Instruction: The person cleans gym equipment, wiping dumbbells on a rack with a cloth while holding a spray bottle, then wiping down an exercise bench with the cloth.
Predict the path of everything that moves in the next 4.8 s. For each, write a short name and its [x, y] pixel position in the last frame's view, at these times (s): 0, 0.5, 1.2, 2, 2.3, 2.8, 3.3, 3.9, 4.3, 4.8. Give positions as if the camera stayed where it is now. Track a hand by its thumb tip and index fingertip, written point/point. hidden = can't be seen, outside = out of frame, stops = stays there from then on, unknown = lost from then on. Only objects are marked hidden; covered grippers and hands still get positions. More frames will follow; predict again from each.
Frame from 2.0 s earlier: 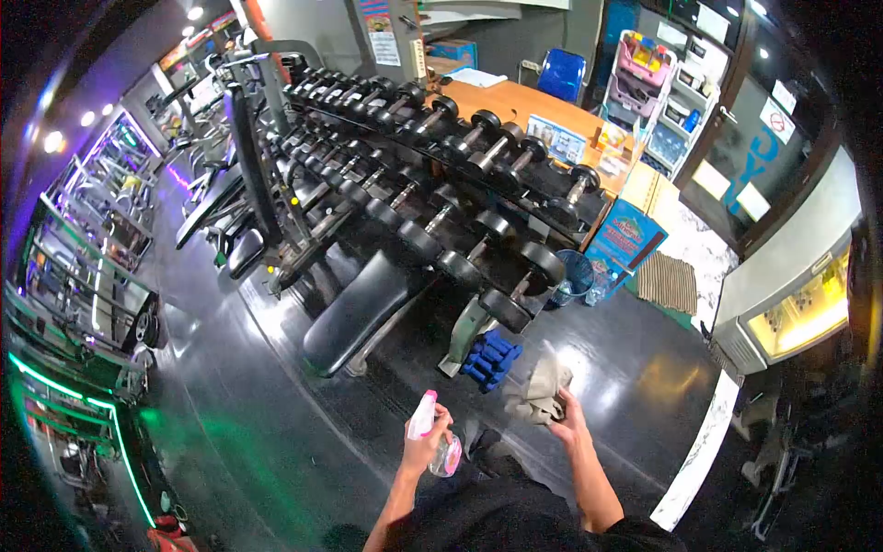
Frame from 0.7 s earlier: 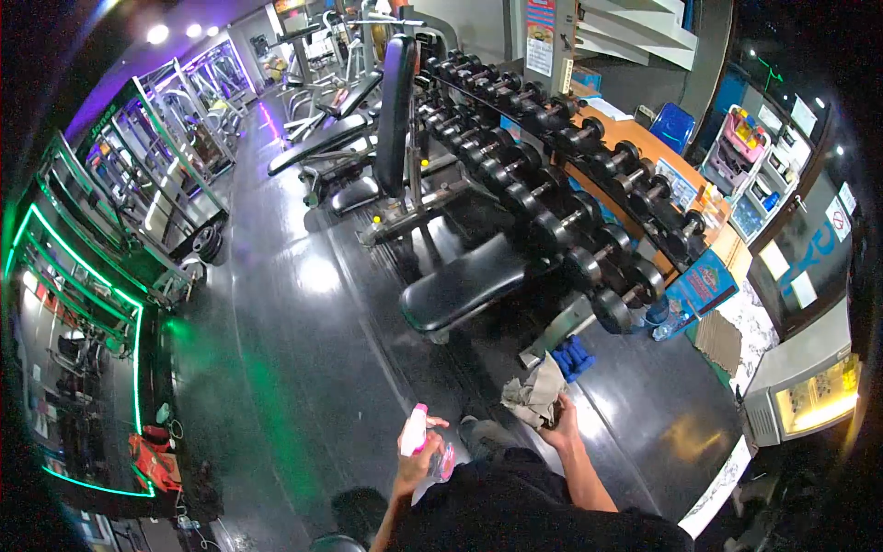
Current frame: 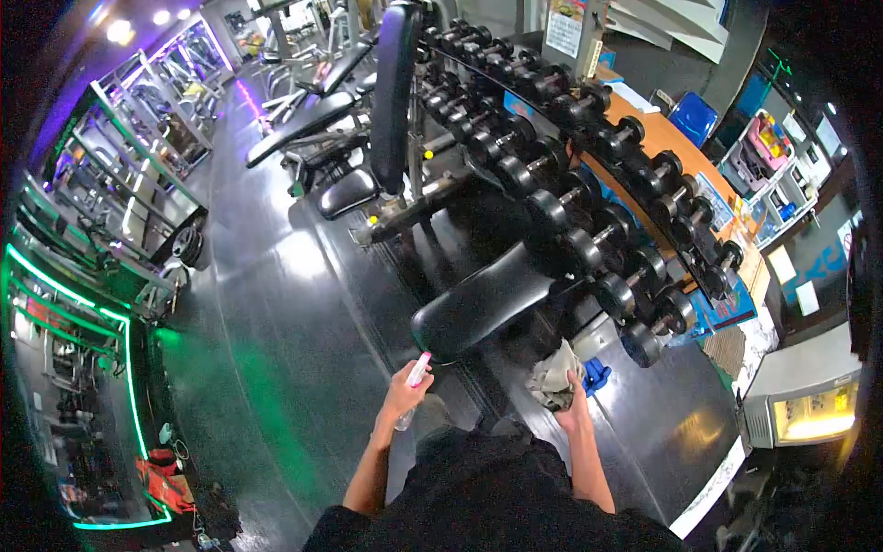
clear spray bottle with pink nozzle: [414, 382] [398, 324] [443, 286] [453, 283] [428, 303] [447, 283] [483, 268] [478, 264] [465, 269] [474, 270]
beige cleaning cloth: [555, 377] [495, 375] [469, 376] [462, 389] [465, 383] [485, 370] [520, 335] [537, 241] [532, 234] [549, 253]
left hand: [432, 371]/[428, 366] [406, 324]/[405, 322] [450, 285]/[447, 286] [464, 281]/[462, 283] [438, 303]/[437, 304] [460, 282]/[454, 284] [495, 272]/[494, 273] [488, 268]/[487, 268] [475, 274]/[474, 273] [483, 274]/[482, 272]
right hand: [571, 369]/[555, 363] [513, 371]/[504, 364] [483, 379]/[479, 371] [479, 392]/[474, 380] [481, 387]/[476, 378] [504, 373]/[496, 364] [536, 338]/[526, 333] [533, 251]/[536, 245] [538, 242]/[537, 235] [546, 255]/[550, 253]

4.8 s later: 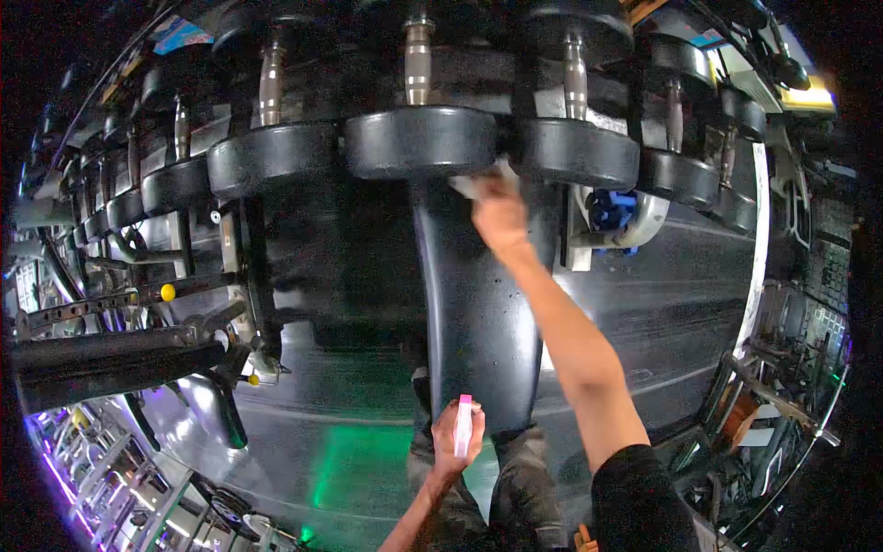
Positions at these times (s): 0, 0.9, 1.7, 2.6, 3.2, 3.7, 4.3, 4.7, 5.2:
clear spray bottle with pink nozzle: [464, 426] [445, 342] [456, 329] [456, 328] [457, 324] [459, 318] [457, 316] [469, 310] [461, 390]
beige cleaning cloth: [484, 182] [525, 188] [426, 259] [483, 191] [527, 204] [532, 271] [556, 201] [556, 302] [549, 203]
left hand: [478, 410]/[475, 408] [456, 318]/[454, 309] [466, 301]/[459, 300] [474, 302]/[467, 302] [468, 297]/[467, 300] [475, 295]/[470, 294] [473, 296]/[472, 297] [481, 302]/[483, 297] [486, 373]/[489, 367]
right hand: [485, 195]/[484, 181] [532, 205]/[529, 185] [450, 252]/[426, 241] [496, 207]/[484, 188] [543, 234]/[538, 206] [540, 302]/[535, 282] [549, 229]/[556, 205] [558, 316]/[562, 302] [542, 237]/[551, 215]

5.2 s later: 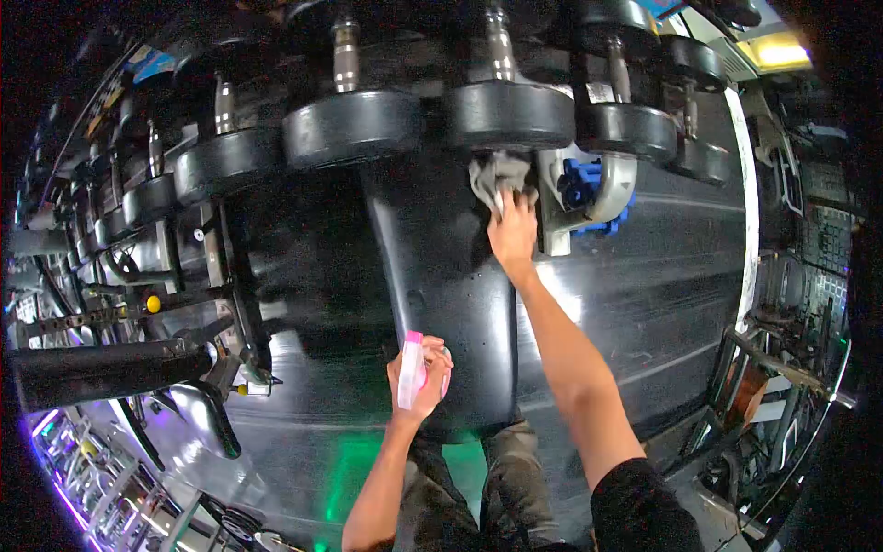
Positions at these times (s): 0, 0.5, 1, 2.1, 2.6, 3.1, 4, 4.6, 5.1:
clear spray bottle with pink nozzle: [414, 370] [387, 399] [361, 421] [331, 428] [349, 427] [356, 424] [393, 436] [400, 439] [412, 443]
beige cleaning cloth: [499, 178] [501, 248] [399, 181] [391, 269] [402, 216] [396, 199] [446, 227] [490, 237] [470, 279]
left hand: [439, 351]/[441, 345] [413, 379]/[410, 366] [384, 405]/[380, 395] [353, 415]/[348, 401] [371, 411]/[367, 398] [379, 408]/[373, 394] [416, 420]/[416, 412] [426, 424]/[424, 421] [439, 428]/[437, 425]
right hand: [497, 214]/[503, 190] [503, 266]/[509, 256] [406, 200]/[391, 182] [385, 256]/[387, 239] [382, 229]/[388, 189] [405, 218]/[398, 192] [458, 243]/[450, 222] [502, 265]/[502, 233] [471, 314]/[473, 282]

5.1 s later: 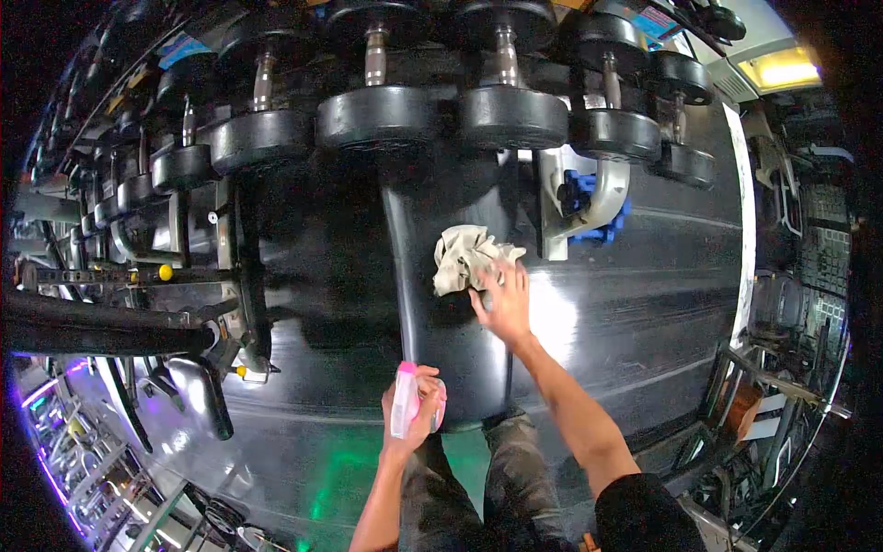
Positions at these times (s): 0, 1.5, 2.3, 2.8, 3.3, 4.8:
clear spray bottle with pink nozzle: [410, 402] [412, 388] [418, 367] [437, 373] [470, 377] [396, 425]
beige cleaning cloth: [472, 259] [481, 215] [483, 296] [493, 200] [525, 270] [500, 227]
left hand: [437, 388]/[435, 386] [438, 376]/[436, 378] [445, 355]/[443, 342] [461, 359]/[461, 356] [495, 361]/[493, 365] [423, 413]/[423, 406]
right hand: [471, 293]/[474, 262] [475, 233]/[483, 207] [500, 314]/[487, 286] [508, 226]/[500, 197] [539, 289]/[541, 256] [504, 253]/[511, 225]

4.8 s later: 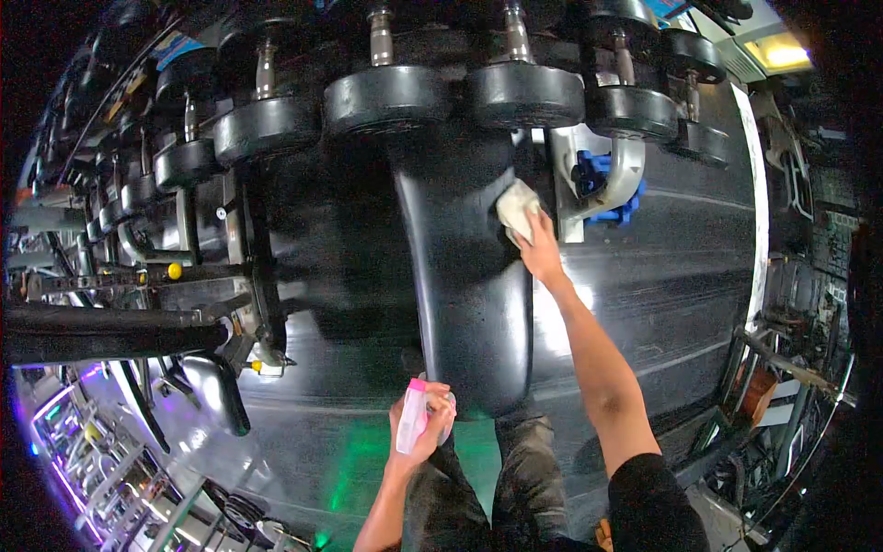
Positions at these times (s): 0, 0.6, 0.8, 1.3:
clear spray bottle with pink nozzle: [418, 417] [420, 427] [408, 429] [399, 459]
beige cleaning cloth: [517, 208] [521, 332] [525, 328] [468, 253]
left hand: [446, 403]/[446, 396] [449, 418]/[448, 423] [436, 421]/[436, 420] [421, 444]/[417, 430]
right hand: [522, 235]/[529, 206] [528, 356]/[528, 322] [537, 347]/[538, 317] [487, 277]/[469, 253]

